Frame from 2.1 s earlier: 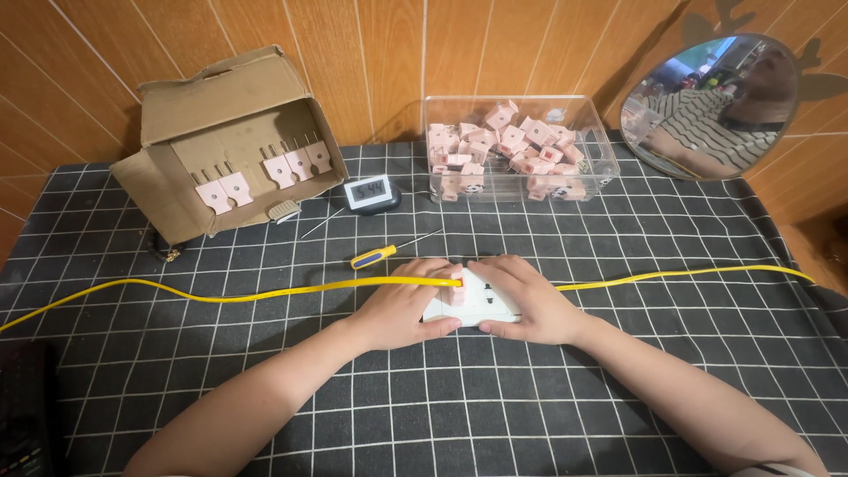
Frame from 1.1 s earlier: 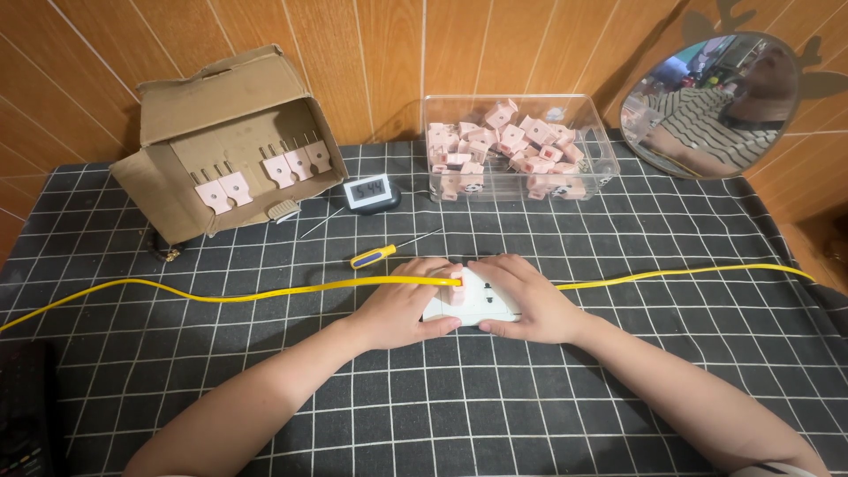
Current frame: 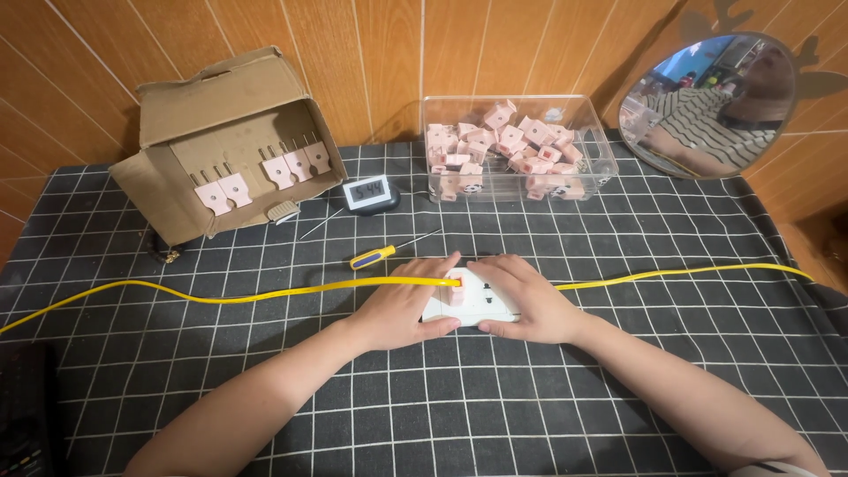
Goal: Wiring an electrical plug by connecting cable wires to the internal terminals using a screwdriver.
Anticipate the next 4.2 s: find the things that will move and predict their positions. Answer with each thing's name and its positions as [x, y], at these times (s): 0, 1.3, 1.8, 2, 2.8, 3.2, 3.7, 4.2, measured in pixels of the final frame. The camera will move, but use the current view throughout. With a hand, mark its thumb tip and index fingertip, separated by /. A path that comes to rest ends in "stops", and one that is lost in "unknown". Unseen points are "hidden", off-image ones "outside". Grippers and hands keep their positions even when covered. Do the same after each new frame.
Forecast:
pink plug casing: [453, 288] [491, 286] stops
yellow cable: [241, 299] [267, 316] stops
left hand: [457, 323]/[463, 257] [495, 297]/[489, 281] [458, 320]/[465, 262] [457, 327]/[469, 262] [458, 326]/[466, 258] [456, 326]/[462, 258] [456, 329]/[465, 266] [458, 326]/[466, 259]

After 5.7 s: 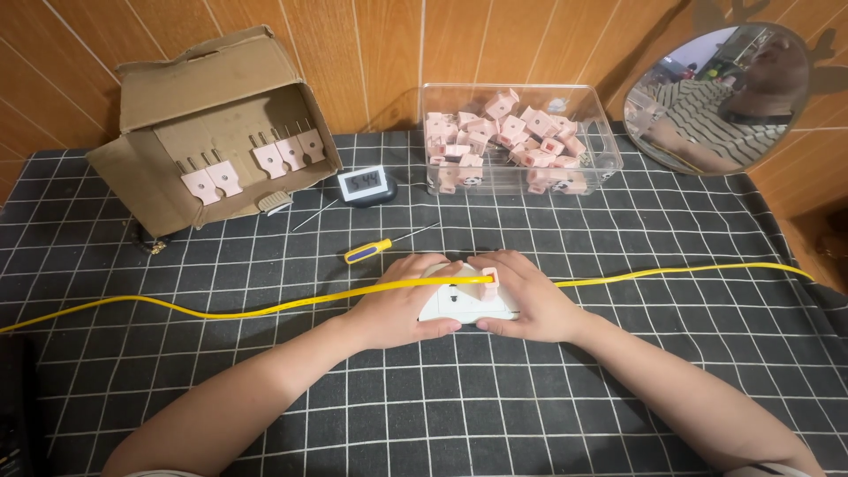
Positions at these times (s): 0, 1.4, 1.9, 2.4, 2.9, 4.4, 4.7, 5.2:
white power strip: [468, 294] [468, 294] [468, 294] [468, 295] [468, 295] [471, 295] [463, 298] [632, 254]
pink plug casing: [489, 284] [489, 284] [489, 284] [489, 284] [489, 284] [489, 291] [478, 327] [469, 283]
yellow cable: [257, 313] [257, 313] [257, 313] [257, 313] [257, 313] [255, 316] [248, 321] [233, 317]
left hand: [456, 327]/[465, 267] [456, 327]/[464, 257] [455, 326]/[467, 259] [456, 327]/[466, 261] [454, 327]/[464, 254] [460, 348]/[489, 313] [466, 366]/[494, 342] [467, 339]/[486, 288]
right hand: [476, 329]/[469, 267] [476, 329]/[469, 260] [476, 328]/[470, 261] [477, 328]/[469, 264] [477, 328]/[468, 260] [477, 332]/[477, 253] [473, 343]/[473, 278] [623, 278]/[669, 223]

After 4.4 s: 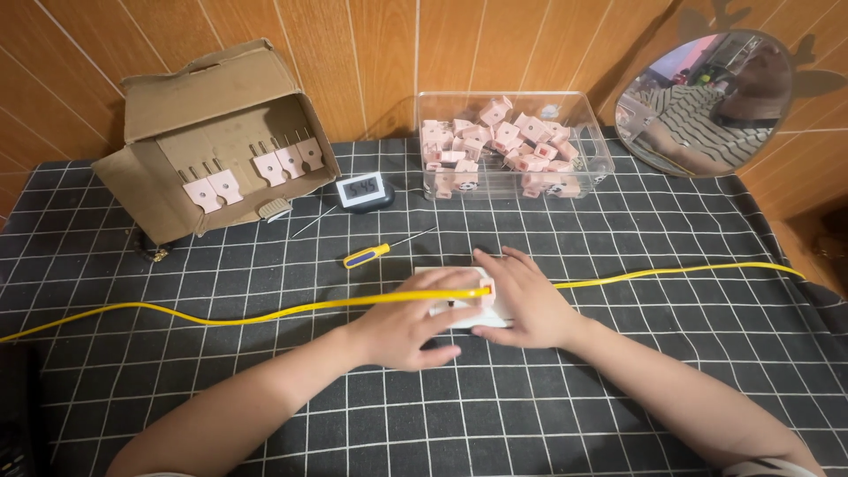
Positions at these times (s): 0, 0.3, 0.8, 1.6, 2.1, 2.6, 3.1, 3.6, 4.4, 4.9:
white power strip: [468, 297] [459, 300] [626, 256] [639, 251] stops
pink plug casing: [485, 293] [475, 327] [466, 285] [479, 284] [482, 275] [488, 268] stops
yellow cable: [257, 319] [249, 324] [235, 321] [246, 318] [260, 308] [269, 310] [281, 303] [278, 307] [274, 306] [268, 310]
yellow and blue screwdriver: [384, 249] [384, 249] [384, 249] [384, 249] [384, 249] [402, 242] [432, 275] [432, 278] [427, 268] [421, 268]
left hand: [458, 349]/[485, 313] [464, 366]/[491, 342] [465, 341]/[482, 290] [469, 384]/[488, 319] [493, 456]/[514, 443] [377, 251]/[397, 231] [420, 287]/[436, 271] [426, 290]/[440, 282] [417, 276]/[434, 254] [412, 261]/[419, 255]
right hand: [474, 333]/[473, 255] [470, 344]/[469, 280] [617, 279]/[661, 225] [487, 274]/[470, 284] [496, 269]/[469, 261] [505, 259]/[474, 247] [505, 259]/[475, 248] [497, 265]/[478, 254] [497, 259]/[484, 251] [489, 264]/[480, 256]

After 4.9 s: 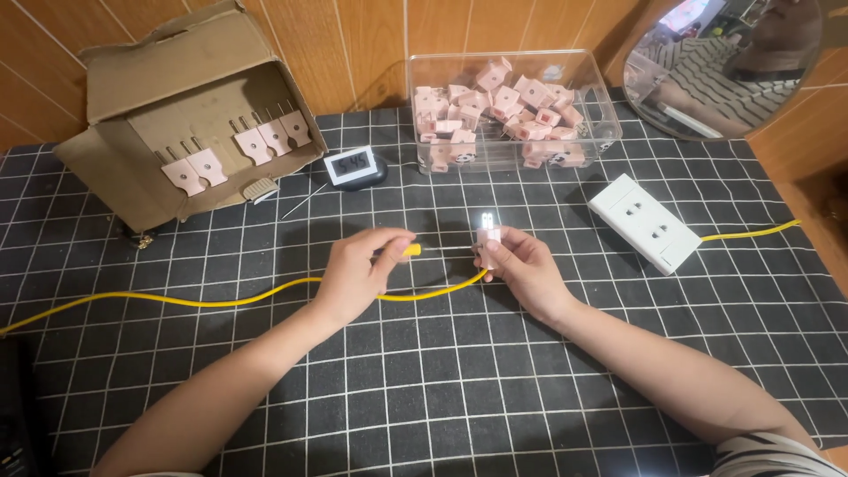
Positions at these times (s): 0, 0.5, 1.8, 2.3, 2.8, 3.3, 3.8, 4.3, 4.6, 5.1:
pink plug casing: [488, 246] [490, 247] [489, 247] [488, 245] [494, 246] [503, 250] [504, 244] [524, 206] [526, 204] [531, 208]
yellow and blue screwdriver: [415, 249] [417, 250] [416, 246] [415, 251] [416, 249] [420, 264] [425, 298] stops
left hand: [404, 242]/[413, 235] [417, 254]/[421, 229] [411, 254]/[414, 221] [406, 248]/[412, 233] [419, 260]/[420, 230] [427, 273]/[424, 251] [423, 299]/[428, 285] stops
right hand: [487, 241]/[478, 233] [488, 239]/[478, 233] [484, 240]/[475, 234] [483, 241]/[474, 236] [482, 238]/[476, 235] [496, 223]/[485, 232] [507, 209]/[473, 218] [521, 211]/[515, 193] [525, 207]/[522, 192] [513, 209]/[517, 192]

